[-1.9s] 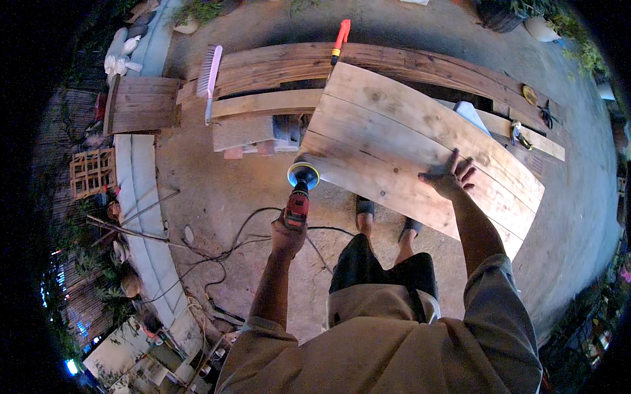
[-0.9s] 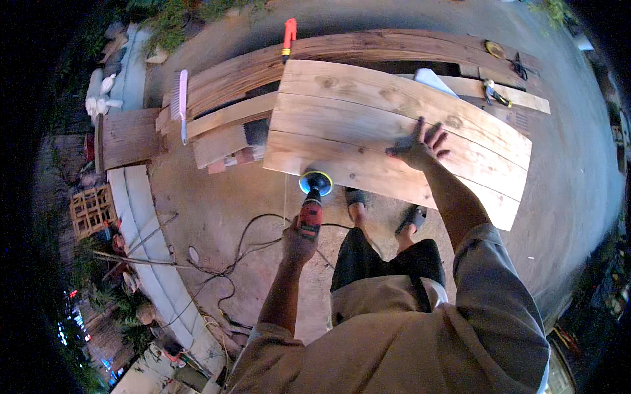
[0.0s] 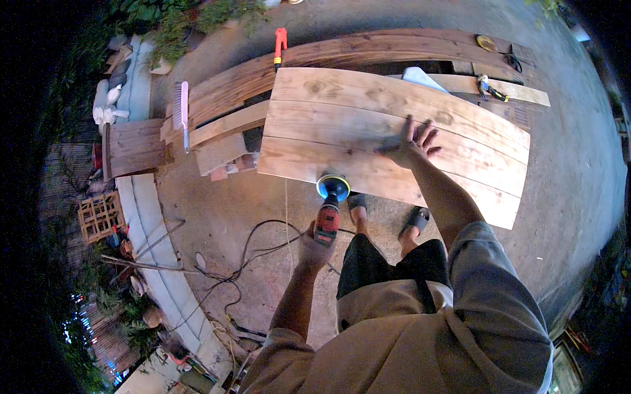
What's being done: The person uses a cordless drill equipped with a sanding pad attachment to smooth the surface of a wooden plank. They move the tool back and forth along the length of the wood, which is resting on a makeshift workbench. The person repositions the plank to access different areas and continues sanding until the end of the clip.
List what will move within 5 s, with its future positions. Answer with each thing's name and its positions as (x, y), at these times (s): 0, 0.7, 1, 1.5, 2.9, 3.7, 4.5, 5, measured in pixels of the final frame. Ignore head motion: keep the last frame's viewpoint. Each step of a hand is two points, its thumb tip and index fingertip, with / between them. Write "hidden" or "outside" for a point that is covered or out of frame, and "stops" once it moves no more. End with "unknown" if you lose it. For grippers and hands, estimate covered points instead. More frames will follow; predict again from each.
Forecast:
red cordless drill with sanding pad: (328, 215) (285, 209) (314, 217) (320, 219) (338, 233) (354, 270) (292, 223) (285, 216)
light wooden plank panel: (391, 138) (382, 135) (379, 135) (380, 132) (379, 138) (357, 140) (382, 123) hidden
left hand: (328, 234)/(320, 227) (297, 228)/(289, 223) (309, 230)/(309, 224) (327, 235)/(319, 229) (350, 247)/(340, 241) (367, 284)/(358, 276) (307, 231)/(300, 223) (298, 221)/(296, 216)

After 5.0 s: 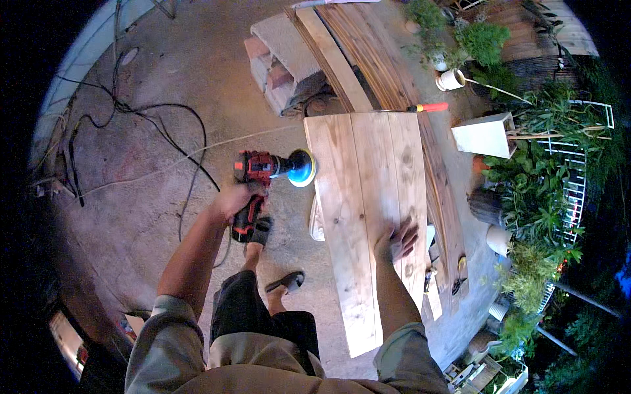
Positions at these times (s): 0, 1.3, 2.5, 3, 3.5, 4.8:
red cordless drill with sanding pad: (262, 171) (284, 254) (289, 259) (284, 235) (305, 281) (305, 260)
left hand: (266, 192)/(267, 184) (290, 273)/(290, 263) (295, 272)/(294, 257) (280, 260)/(280, 249) (297, 301)/(303, 282) (294, 282)/(297, 269)

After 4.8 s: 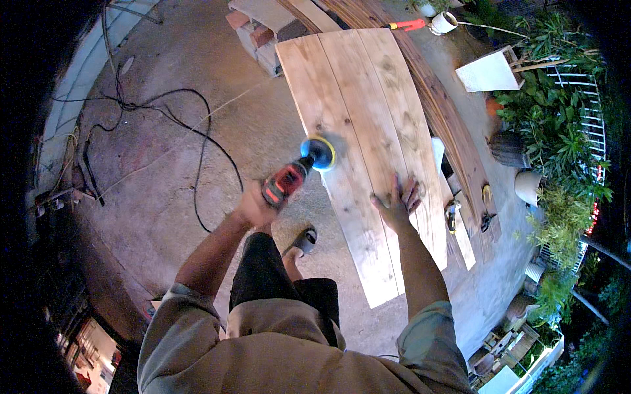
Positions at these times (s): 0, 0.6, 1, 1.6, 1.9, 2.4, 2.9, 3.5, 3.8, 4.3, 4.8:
red cordless drill with sanding pad: (292, 177) (311, 236) (291, 214) (311, 238) (298, 228) (299, 229) (306, 246) (312, 249) (306, 229) (324, 272) (315, 247)
light wooden plank panel: (363, 158) (363, 158) (365, 164) (369, 166) (372, 168) hidden hidden hidden hidden hidden hidden
left hand: (283, 204)/(285, 187) (298, 255)/(300, 245) (291, 240)/(289, 220) (305, 257)/(303, 240) (304, 248)/(304, 235) (303, 248)/(304, 239) (312, 263)/(312, 255) (320, 267)/(318, 258) (317, 248)/(314, 242) (333, 287)/(330, 278) (326, 266)/(324, 261)

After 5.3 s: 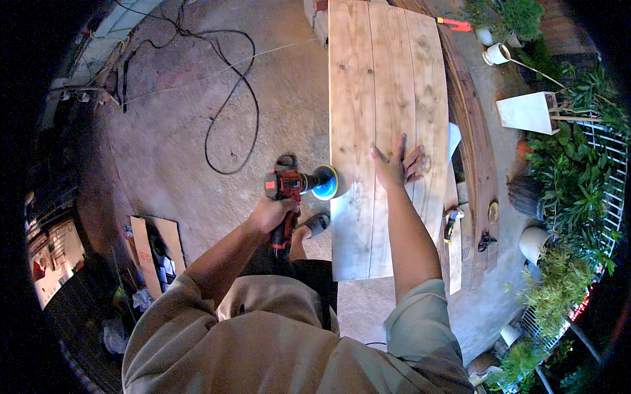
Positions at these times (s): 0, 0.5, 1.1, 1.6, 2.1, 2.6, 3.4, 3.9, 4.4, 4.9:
red cordless drill with sanding pad: (291, 186) (292, 207) (292, 207) (293, 214) (296, 226) (297, 240) (303, 280) (304, 279) (305, 281) (304, 296)
left hand: (295, 207)/(296, 202) (299, 222)/(300, 214) (299, 228)/(299, 220) (298, 237)/(299, 230) (304, 250)/(303, 243) (305, 262)/(304, 255) (311, 295)/(311, 288) (313, 296)/(311, 288) (316, 299)/(313, 290) (314, 313)/(311, 298)

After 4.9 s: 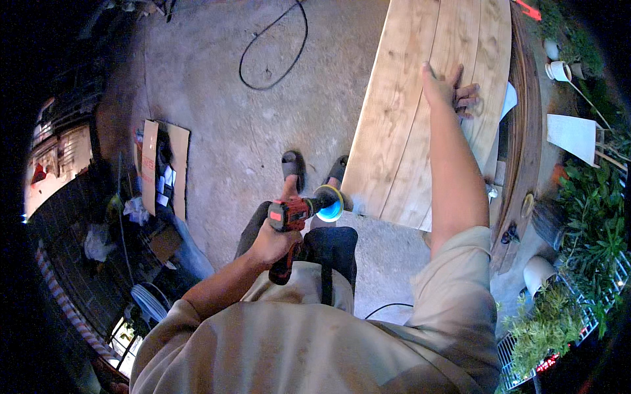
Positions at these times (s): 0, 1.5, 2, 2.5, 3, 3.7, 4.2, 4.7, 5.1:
red cordless drill with sanding pad: (295, 214) (298, 215) (294, 206) (297, 220) (297, 238) (332, 235) (330, 236) (298, 246) (267, 277)
light wooden plank panel: hidden (433, 97) (439, 94) (437, 95) (438, 103) (442, 101) (435, 101) (427, 113) (424, 124)
left hand: (300, 239)/(302, 220) (300, 236)/(301, 225) (295, 227)/(299, 214) (299, 234)/(303, 224) (287, 257)/(292, 236) (333, 260)/(322, 237) (331, 263)/(318, 238) (301, 265)/(293, 253) (273, 291)/(269, 285)

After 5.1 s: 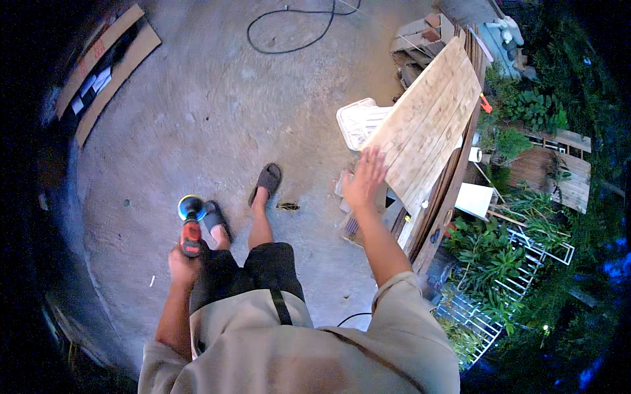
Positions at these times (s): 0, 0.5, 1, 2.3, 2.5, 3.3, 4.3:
red cordless drill with sanding pad: (191, 230) (157, 269) (129, 259) (151, 66) (201, 12) outside (438, 40)
light wooden plank panel: (430, 126) (425, 131) (425, 131) (440, 110) (440, 112) (449, 97) (458, 81)
left hand: (195, 254)/(189, 245) (164, 281)/(161, 281) (133, 265)/(131, 260) (171, 77)/(171, 74) (200, 27)/(199, 26) outside (438, 34)/(435, 40)
right hand: (343, 176)/(361, 154) (342, 193)/(368, 187) (343, 191)/(376, 185) (319, 158)/(339, 165) (322, 173)/(340, 175) (416, 139)/(420, 149) (445, 135)/(435, 145)

